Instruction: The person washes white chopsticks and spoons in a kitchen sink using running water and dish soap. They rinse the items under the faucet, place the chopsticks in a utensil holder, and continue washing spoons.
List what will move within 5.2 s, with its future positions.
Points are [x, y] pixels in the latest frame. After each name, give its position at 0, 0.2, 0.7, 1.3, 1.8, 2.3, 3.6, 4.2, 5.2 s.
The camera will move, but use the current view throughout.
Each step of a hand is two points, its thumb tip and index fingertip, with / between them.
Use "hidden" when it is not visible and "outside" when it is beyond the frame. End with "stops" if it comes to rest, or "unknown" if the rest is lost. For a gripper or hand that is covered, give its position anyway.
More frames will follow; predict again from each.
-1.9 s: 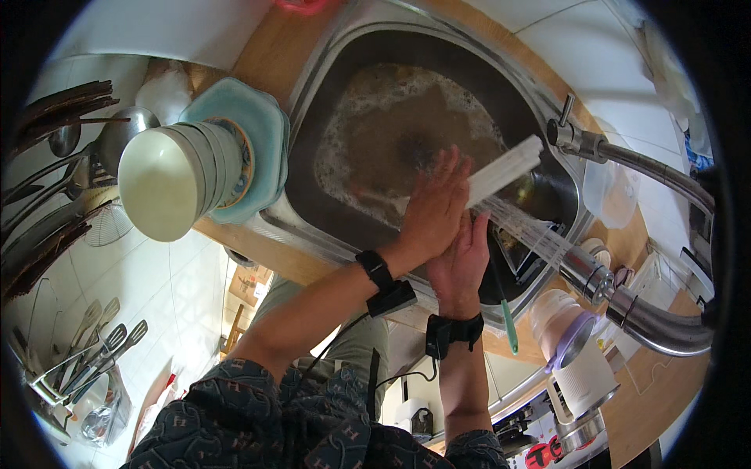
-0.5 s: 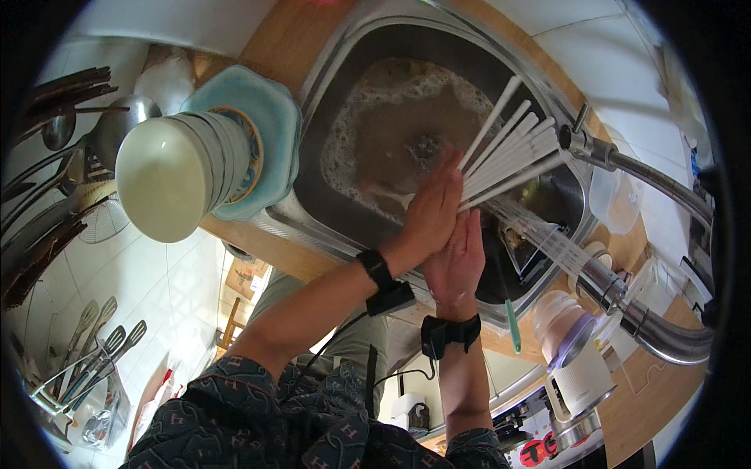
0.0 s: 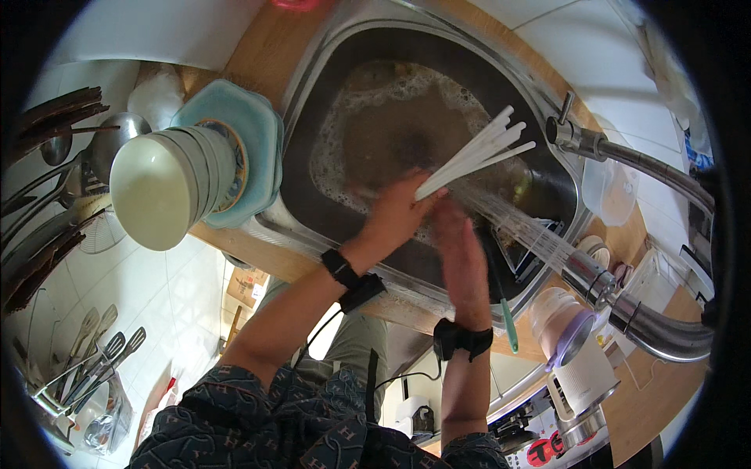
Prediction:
bundle of white chopsticks: [452, 171] [446, 192] [416, 208] [460, 202] [440, 206] [461, 211] [395, 185] [385, 205] [470, 296]
left hand: [445, 192]/[438, 184] [435, 210]/[431, 201] [450, 219]/[439, 211] [480, 215]/[466, 220] [444, 162]/[430, 194] [477, 171]/[473, 187] [357, 126]/[372, 161] [383, 158]/[409, 189] unknown
right hand: [475, 219]/[449, 201] [556, 207]/[537, 166] [469, 191]/[465, 157] [514, 211]/[508, 173] [535, 248]/[514, 214] [473, 272]/[467, 277] [551, 127]/[557, 89] [408, 247]/[422, 230] [485, 342]/[485, 320]

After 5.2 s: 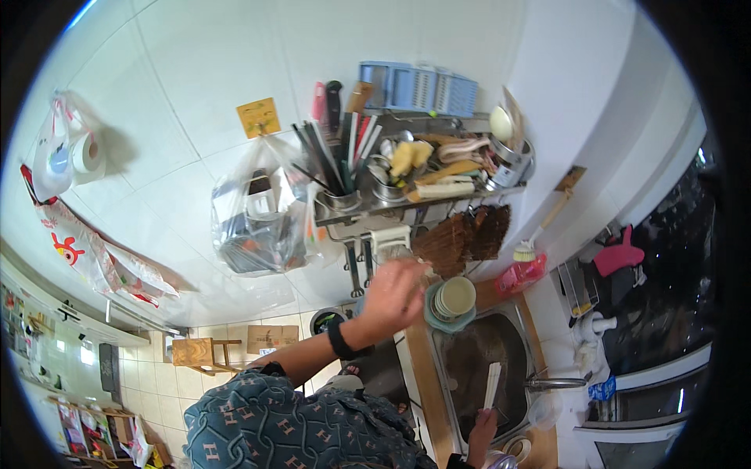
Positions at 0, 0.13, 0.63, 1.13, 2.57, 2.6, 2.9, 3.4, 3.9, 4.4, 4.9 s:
bundle of white chopsticks: [490, 392] [506, 365] [391, 149] [361, 132] hidden hidden hidden hidden hidden hidden hidden
bunch of white spoons: [455, 379] [455, 379] [455, 379] [455, 379] [455, 379] [455, 379] [455, 379] [455, 379] [455, 379] [449, 383] [486, 350]
left hand: [419, 290]/[424, 265] [358, 240]/[334, 210] [347, 180]/[304, 118] [364, 190]/[293, 124] [467, 334]/[477, 331] [466, 342]/[476, 339] [455, 359]/[459, 359] [446, 366]/[450, 366] [440, 378]/[442, 377] [433, 386]/[431, 385] [468, 360]/[467, 358]
right hand: [488, 409]/[483, 413] [502, 391]/[503, 390] [426, 163]/[432, 147] [360, 142]/[363, 145] [481, 401]/[484, 400] [478, 398]/[481, 397] [461, 392]/[463, 391] [461, 386]/[466, 386] [457, 394]/[459, 392] [469, 401]/[472, 398] [466, 393]/[470, 392]

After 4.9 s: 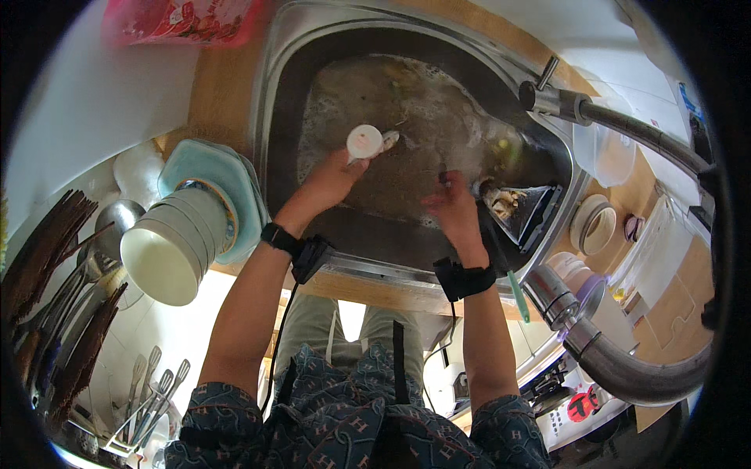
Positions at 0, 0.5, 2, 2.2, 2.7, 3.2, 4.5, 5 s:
bunch of white spoons: [364, 149] [336, 149] [318, 168] [351, 192] [343, 223] stops
metal spoon: [444, 170] [381, 169] hidden hidden hidden [339, 200] stops
left hand: [371, 160]/[369, 148] [353, 159]/[369, 163] [339, 181]/[334, 177] [327, 203]/[332, 188] [321, 230]/[324, 213] stops
right hand: [435, 188]/[439, 173] [377, 180]/[372, 181] [370, 206]/[369, 190] [400, 158]/[404, 153] [397, 151]/[397, 148] [391, 142]/[394, 146] [397, 142]/[398, 143] [397, 143]/[401, 147]

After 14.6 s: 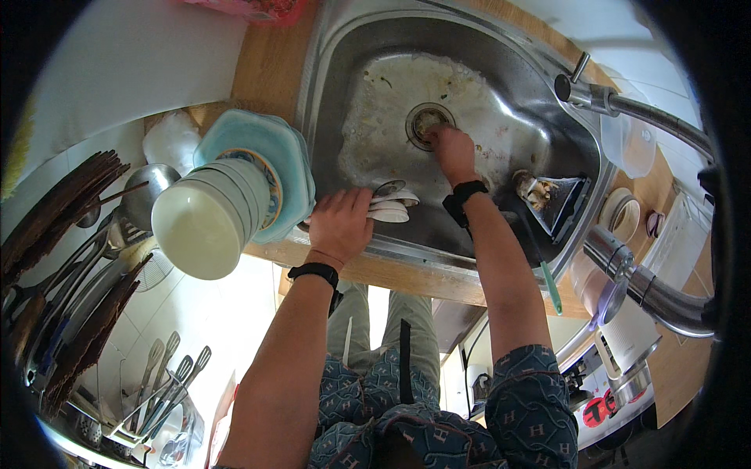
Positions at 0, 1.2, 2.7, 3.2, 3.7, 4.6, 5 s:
metal drain strainer basket: [429, 125] [429, 125] [482, 112] [482, 112] [482, 114] [539, 181] [559, 212]
right hand: [427, 140]/[429, 133] [432, 132]/[431, 132] [443, 144]/[443, 140] [555, 221]/[562, 213] [474, 125]/[506, 98] [557, 222]/[578, 216] [546, 216]/[580, 202]

